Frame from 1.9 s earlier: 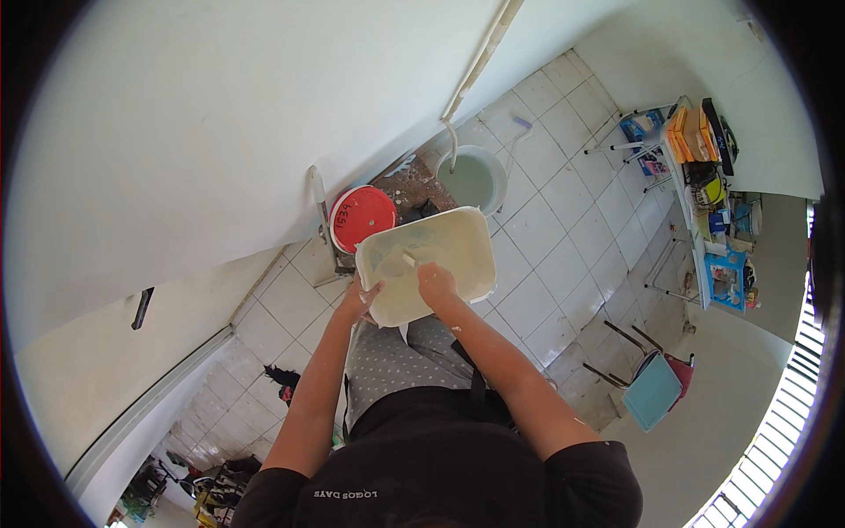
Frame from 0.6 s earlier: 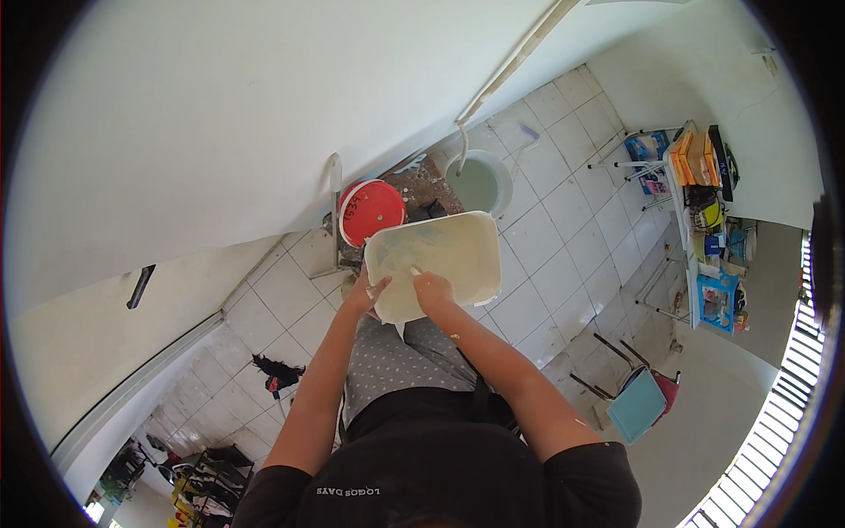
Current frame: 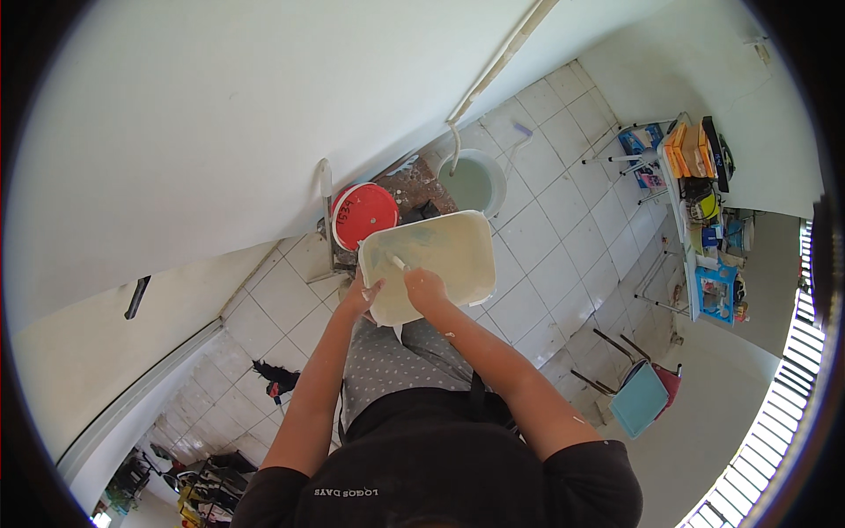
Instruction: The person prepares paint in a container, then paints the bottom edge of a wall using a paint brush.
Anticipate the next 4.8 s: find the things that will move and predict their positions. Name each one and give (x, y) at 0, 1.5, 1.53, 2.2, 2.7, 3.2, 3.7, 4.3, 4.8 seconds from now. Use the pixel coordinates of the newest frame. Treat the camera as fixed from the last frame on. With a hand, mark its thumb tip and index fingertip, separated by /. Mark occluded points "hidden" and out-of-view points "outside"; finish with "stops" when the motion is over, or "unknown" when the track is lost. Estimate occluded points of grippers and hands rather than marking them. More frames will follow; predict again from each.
white paint brush: (399, 263) (380, 262) (373, 264) (396, 266) (392, 262) (387, 269) (386, 268) (385, 269) (383, 280)
cream door with black handle: (132, 348) (132, 348) (132, 348) (76, 341) (71, 325) (65, 330) (100, 343) stops
left hand: (384, 279)/(366, 258) (388, 300)/(355, 251) (382, 301)/(352, 256) (163, 271)/(137, 271) (137, 219)/(100, 195) (163, 239)/(134, 220) (254, 294)/(243, 280) (310, 301)/(304, 288) (382, 309)/(379, 277)
right hand: (411, 283)/(410, 282) (383, 270)/(388, 267) (384, 270)/(389, 266) (398, 272)/(404, 265) (395, 264)/(402, 257) (394, 272)/(399, 267) (392, 272)/(398, 266) (391, 274)/(398, 270) (391, 285)/(396, 280)

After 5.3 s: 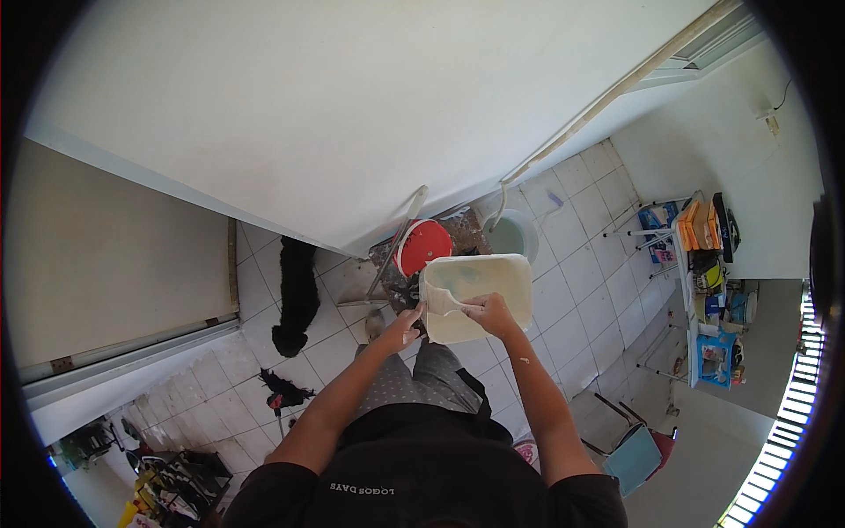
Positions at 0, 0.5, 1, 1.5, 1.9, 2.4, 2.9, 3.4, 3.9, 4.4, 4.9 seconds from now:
white paint brush: (446, 304) (489, 300) (539, 295) (551, 294) (552, 288) (558, 300) (533, 328) (586, 295) (651, 244) (635, 205) (606, 180)
left hand: (417, 333)/(422, 299) (420, 316)/(418, 293) (426, 308)/(415, 288) (415, 307)/(406, 292) (414, 307)/(404, 295) (422, 311)/(391, 297) (460, 327)/(452, 303) (501, 293)/(485, 280) (585, 244)/(578, 233) (624, 205)/(620, 197) (599, 186)/(598, 181)
right hand: (466, 310)/(464, 302) (513, 308)/(509, 302) (560, 298)/(556, 295) (573, 297)/(571, 294) (576, 294)/(572, 290) (570, 306)/(572, 309) (554, 353)/(543, 360) (604, 313)/(591, 333) (660, 263)/(647, 273) (643, 214)/(642, 221) (612, 186)/(611, 192)

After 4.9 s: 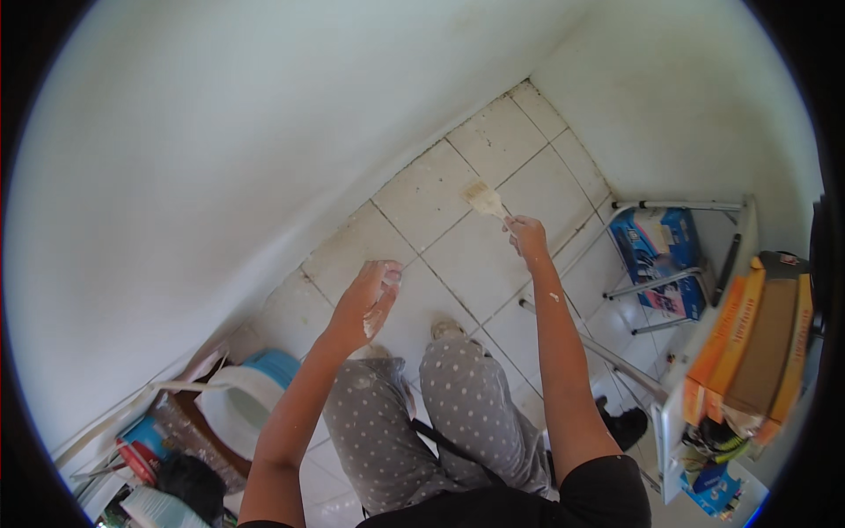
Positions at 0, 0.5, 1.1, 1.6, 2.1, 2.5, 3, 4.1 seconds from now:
white paint brush: (488, 202) (434, 169) (436, 168) (441, 166) (483, 167) (467, 179) (426, 178) (417, 186)
left hand: (395, 291)/(397, 270) (371, 273)/(367, 252) (362, 284)/(363, 273) (355, 278)/(354, 268) (368, 275)/(367, 264) (355, 280)/(355, 268) (357, 284)/(354, 274) (369, 297)/(365, 288)
right hand: (506, 217)/(504, 232) (446, 179)/(445, 190) (449, 179)/(446, 188) (446, 177)/(444, 186) (499, 180)/(493, 188) (488, 195)/(481, 203) (445, 189)/(439, 198) (431, 198)/(428, 205)

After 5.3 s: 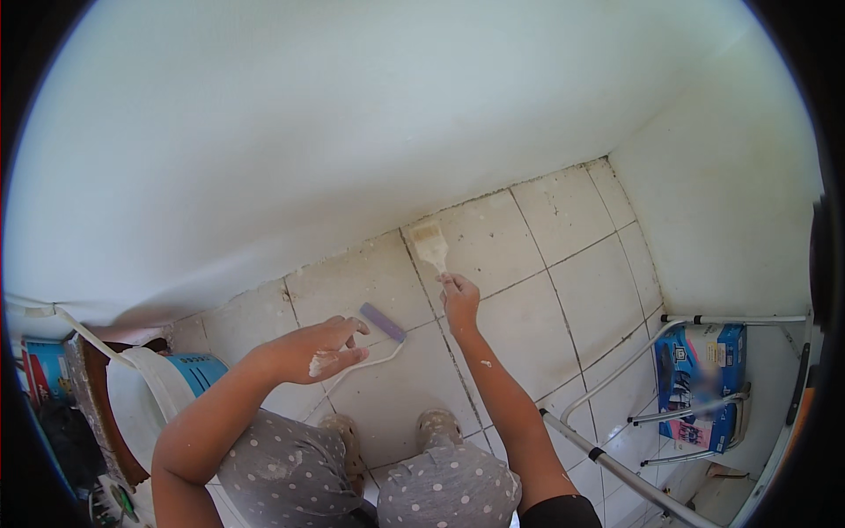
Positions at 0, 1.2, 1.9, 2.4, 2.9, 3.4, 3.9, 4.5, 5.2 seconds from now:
white paint brush: (432, 247) (421, 253) (402, 257) (391, 261) (371, 261) (361, 262) (341, 264) (353, 260) (313, 271)
left hand: (364, 352)/(361, 334) (361, 352)/(355, 335) (361, 353)/(354, 335) (359, 356)/(354, 337) (355, 356)/(351, 339) (356, 357)/(351, 340) (358, 358)/(354, 340) (357, 358)/(353, 340) (294, 338)/(281, 348)
right hand: (446, 272)/(438, 278) (436, 279)/(426, 286) (413, 283)/(405, 289) (401, 289)/(396, 297) (385, 290)/(379, 297) (374, 292)/(370, 300) (348, 289)/(347, 296) (363, 284)/(364, 292) (378, 288)/(367, 279)

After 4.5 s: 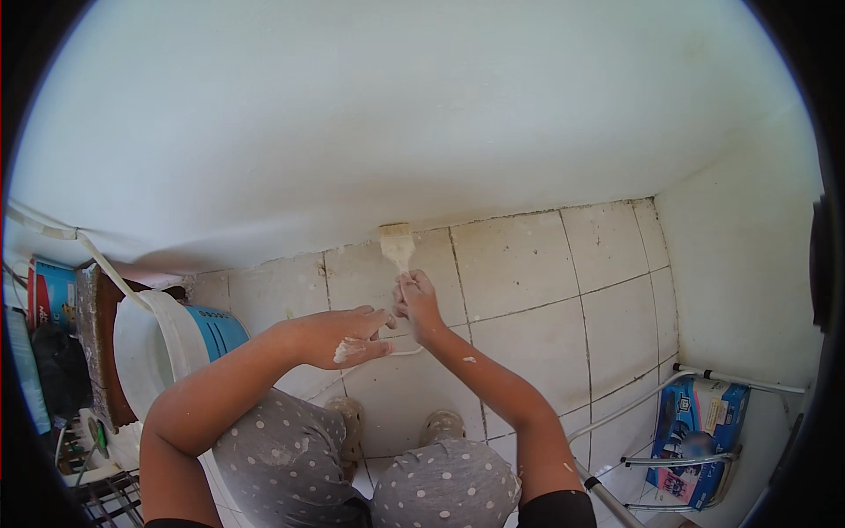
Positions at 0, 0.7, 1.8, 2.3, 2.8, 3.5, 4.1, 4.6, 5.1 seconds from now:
white paint brush: (399, 248) (360, 250) (369, 212) (334, 212) (398, 221) (444, 162) (466, 166) (536, 130) (525, 127)
left hand: (393, 345)/(389, 326) (346, 312)/(324, 320) (299, 358)/(281, 356) (301, 355)/(290, 350) (308, 353)/(301, 346) (306, 350)/(302, 344) (299, 347)/(297, 338) (311, 340)/(305, 329) (317, 341)/(312, 336)
right hand: (404, 274)/(403, 281) (423, 280)/(414, 269) (413, 240)/(414, 230) (381, 238)/(380, 225) (445, 254)/(449, 249) (490, 213)/(484, 212) (507, 209)/(504, 213) (565, 172)/(574, 190) (564, 176)/(572, 193)

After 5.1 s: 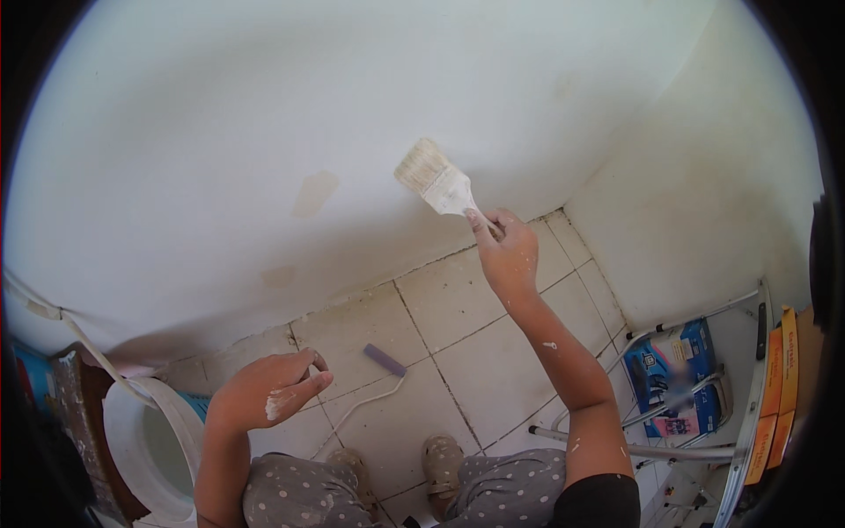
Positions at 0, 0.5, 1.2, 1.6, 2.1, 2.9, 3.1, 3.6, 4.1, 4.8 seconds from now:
white paint brush: (442, 185) (584, 163) (590, 129) (565, 110) (591, 120) (564, 131) (584, 125) (591, 136) (570, 110) (548, 116)
left hand: (328, 375)/(316, 379) (327, 376)/(321, 377) (381, 364)/(370, 351) (417, 355)/(404, 346) (410, 358)/(396, 347) (406, 356)/(392, 342) stops
right hand: (477, 213)/(486, 223) (601, 195)/(597, 216) (604, 156)/(605, 176) (569, 159)/(578, 153) (595, 166)/(601, 168) (589, 174)/(594, 166) (605, 172)/(610, 166) (607, 170)/(606, 173) (604, 152)/(601, 156) (578, 157)/(583, 159)

